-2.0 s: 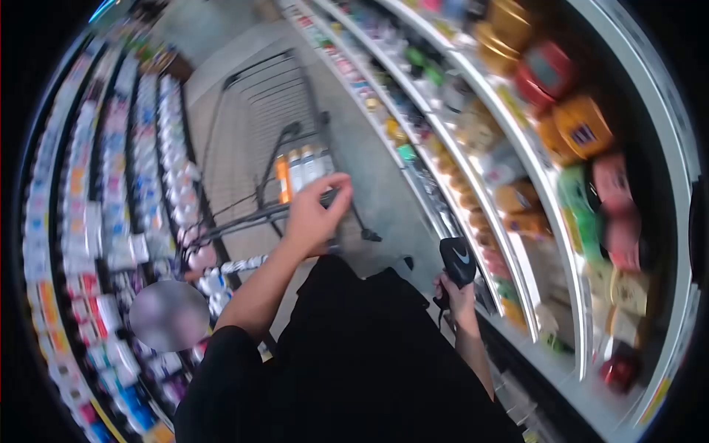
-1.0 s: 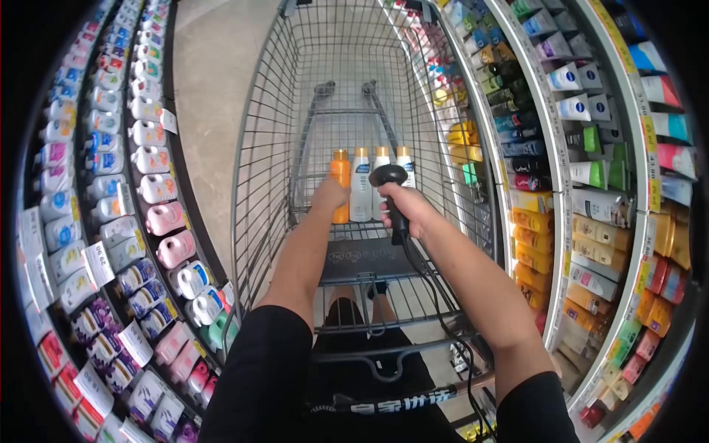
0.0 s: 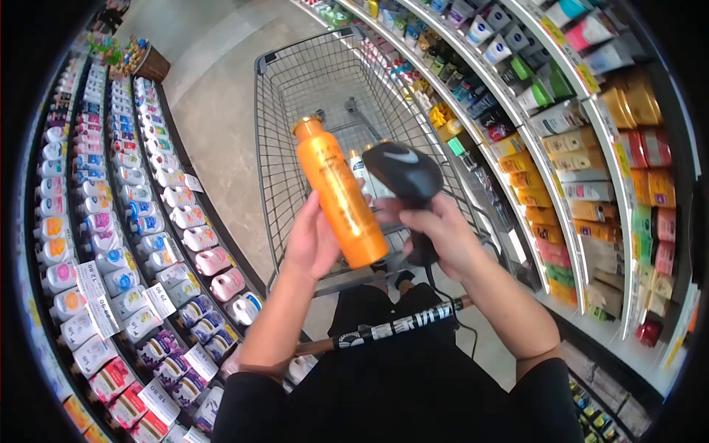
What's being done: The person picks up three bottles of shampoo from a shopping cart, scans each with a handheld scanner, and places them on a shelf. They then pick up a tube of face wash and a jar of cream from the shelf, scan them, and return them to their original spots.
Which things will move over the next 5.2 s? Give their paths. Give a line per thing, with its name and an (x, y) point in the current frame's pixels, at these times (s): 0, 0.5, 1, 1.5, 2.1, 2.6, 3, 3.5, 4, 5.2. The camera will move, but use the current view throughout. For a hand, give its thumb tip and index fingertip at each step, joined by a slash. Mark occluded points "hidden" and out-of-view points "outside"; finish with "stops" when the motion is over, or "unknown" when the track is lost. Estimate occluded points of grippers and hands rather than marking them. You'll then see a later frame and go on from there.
black handheld barcode scanner: (405, 179) (483, 360) (498, 400) (509, 407) (519, 411) (513, 411) (513, 409) (513, 408) (517, 408) (583, 339)
orange shampoo bottle: (340, 195) (442, 272) (497, 340) (512, 350) (526, 367) (524, 372) (525, 375) (527, 374) (529, 374) (588, 330)
left hand: (315, 186)/(347, 175) (460, 285)/(467, 274) (518, 363)/(515, 350) (531, 365)/(527, 356) (542, 376)/(539, 368) (538, 379)/(535, 370) (538, 382)/(536, 366) unknown
right hand: (404, 215)/(393, 189) (483, 383)/(491, 356) (494, 416)/(503, 397) (501, 421)/(513, 404) (509, 426)/(520, 408) (505, 425)/(516, 406) (504, 423)/(516, 405) (505, 422)/(515, 405) (508, 422)/(520, 403) (581, 340)/(579, 328)

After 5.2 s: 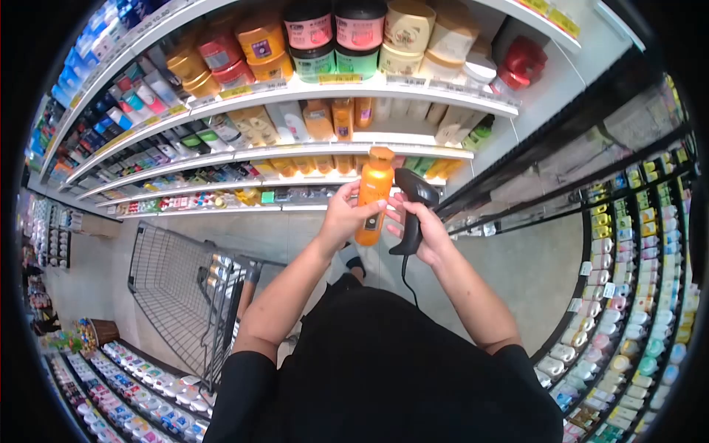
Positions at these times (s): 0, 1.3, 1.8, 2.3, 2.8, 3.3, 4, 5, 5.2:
black handheld barcode scanner: (414, 197) (389, 133) (385, 131) (384, 130) (401, 147) (428, 293) (392, 301) (179, 286) (184, 284)
orange shampoo bottle: (373, 197) (366, 115) (363, 120) stops
left hand: (383, 203)/(377, 182) (375, 126)/(361, 114) (377, 139)/(358, 131) (368, 139)/(352, 128) (354, 155)/(344, 148) (294, 278)/(286, 263) (220, 334)/(205, 328) (205, 318)/(208, 317) (216, 303)/(216, 304)
right hand: (407, 203)/(397, 197) (388, 121)/(382, 123) (385, 117)/(381, 120) (381, 118)/(376, 120) (393, 148)/(390, 149) (420, 301)/(423, 303) (393, 314)/(398, 307) (179, 291)/(185, 294) (183, 287)/(189, 290)

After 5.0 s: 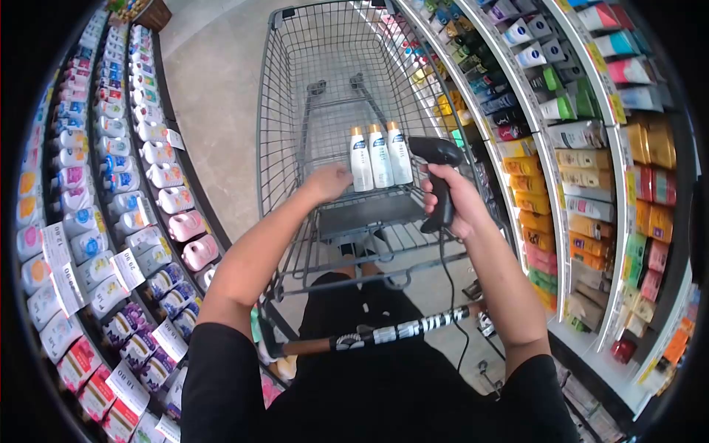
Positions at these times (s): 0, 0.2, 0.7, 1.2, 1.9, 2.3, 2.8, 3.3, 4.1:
black handheld barcode scanner: (436, 158) (420, 147) (430, 143) (452, 144) (494, 358) (518, 382) (497, 397) (493, 399) (478, 421)
white shampoo bottle with gold cap: (360, 161) (360, 161) (366, 156) (371, 130) (466, 314) (502, 331) (518, 352) (524, 361) (481, 415)
left hand: (351, 177)/(345, 172) (358, 163)/(347, 157) (374, 165)/(354, 155) (381, 132)/(369, 132) (470, 326)/(470, 294) (500, 334)/(508, 314) (524, 355)/(518, 336) (525, 370)/(519, 344) (465, 427)/(495, 391)
right hand: (433, 165)/(424, 171) (418, 151)/(411, 158) (425, 151)/(419, 154) (438, 148)/(432, 152) (466, 381)/(481, 363) (501, 400)/(511, 384) (492, 410)/(502, 393) (486, 414)/(494, 396) (462, 438)/(470, 423)

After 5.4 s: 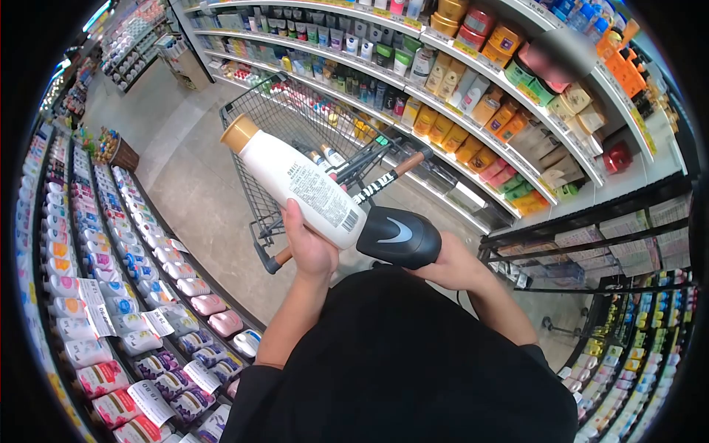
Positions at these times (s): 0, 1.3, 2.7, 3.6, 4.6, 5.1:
black handheld barcode scanner: (399, 237) (407, 231) (558, 191) (547, 167) (528, 156) (527, 156)
white shampoo bottle with gold cap: (299, 185) (319, 176) (531, 174) (543, 153) (522, 144) (522, 142)
left hand: (285, 201)/(306, 168) (307, 185)/(331, 163) (538, 178)/(527, 173) (536, 158)/(543, 144) (525, 154)/(517, 135) (526, 153)/(516, 136)
right hand: (408, 270)/(397, 247) (412, 263)/(404, 239) (554, 194)/(547, 188) (547, 167)/(537, 161) (533, 146)/(529, 148) (531, 143)/(528, 147)

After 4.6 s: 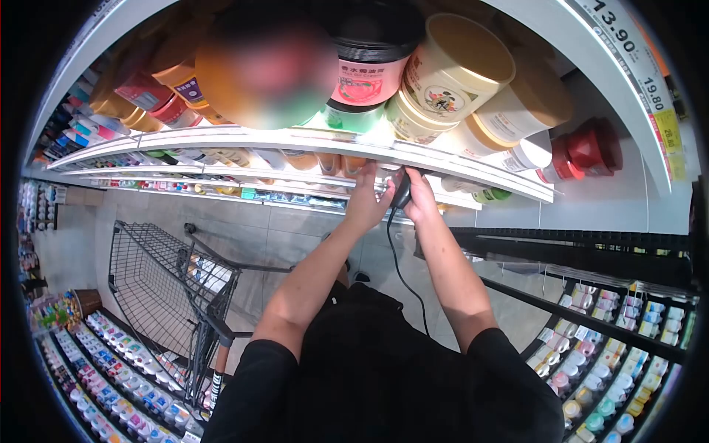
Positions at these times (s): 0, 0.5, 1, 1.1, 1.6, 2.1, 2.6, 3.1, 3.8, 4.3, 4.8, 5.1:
black handheld barcode scanner: (401, 187) (399, 187) (403, 186) (421, 183) (375, 286) (230, 363) (231, 352) (256, 358) (227, 372) outside outside outside
white shampoo bottle with gold cap: hidden hidden hidden hidden (202, 305) (202, 305) (202, 305) (230, 296) (160, 337) (192, 410) (201, 416) (207, 423)
wire shopping cart: (173, 297) (173, 297) (173, 297) (173, 297) (173, 297) (179, 308) (195, 314) (204, 315) (192, 309) (182, 303) stops
left hand: (393, 192)/(371, 162) (392, 194)/(367, 166) (383, 198)/(362, 170) (378, 209)/(359, 180) (186, 354)/(175, 353) (226, 371)/(234, 375) (195, 326)/(198, 322) (233, 295)/(227, 302) (157, 347)/(164, 333) (185, 421)/(195, 405) (194, 430)/(206, 410) (198, 437)/(212, 419)
right hand: (407, 164)/(403, 166) (402, 161)/(399, 164) (407, 165)/(405, 169) (413, 178)/(410, 180) (375, 306)/(375, 298) (248, 381)/(243, 367) (239, 367)/(242, 362) (260, 383)/(261, 377) (236, 389)/(235, 376) outside outside outside

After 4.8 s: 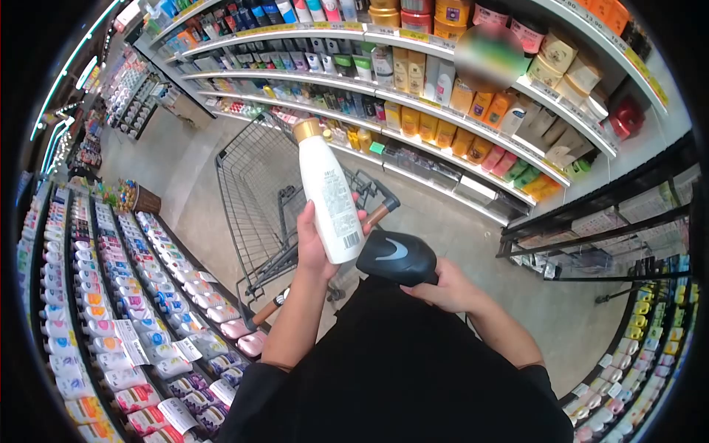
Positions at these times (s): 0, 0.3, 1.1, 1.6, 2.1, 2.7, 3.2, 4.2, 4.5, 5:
black handheld barcode scanner: (397, 258) (403, 268) (413, 279) (420, 231) (419, 175) (415, 164) (419, 156) (559, 164) (560, 161) (553, 147)
white shampoo bottle with gold cap: (329, 194) (335, 199) (343, 206) (354, 159) (362, 128) (362, 120) (369, 120) (541, 148) (542, 150) (535, 143)
left hand: (306, 201)/(344, 187) (309, 206)/(350, 192) (316, 215)/(359, 198) (327, 164)/(368, 153) (339, 128)/(374, 125) (343, 119)/(373, 115) (349, 119)/(380, 116) (544, 160)/(542, 136) (538, 155)/(546, 136) (535, 146)/(532, 126)
right hand: (407, 292)/(399, 274) (415, 302)/(407, 286) (423, 316)/(415, 296) (429, 267)/(423, 249) (423, 208)/(420, 192) (422, 197)/(417, 188) (426, 182)/(422, 170) (553, 168)/(546, 162) (555, 159)/(550, 154) (548, 148)/(547, 145)

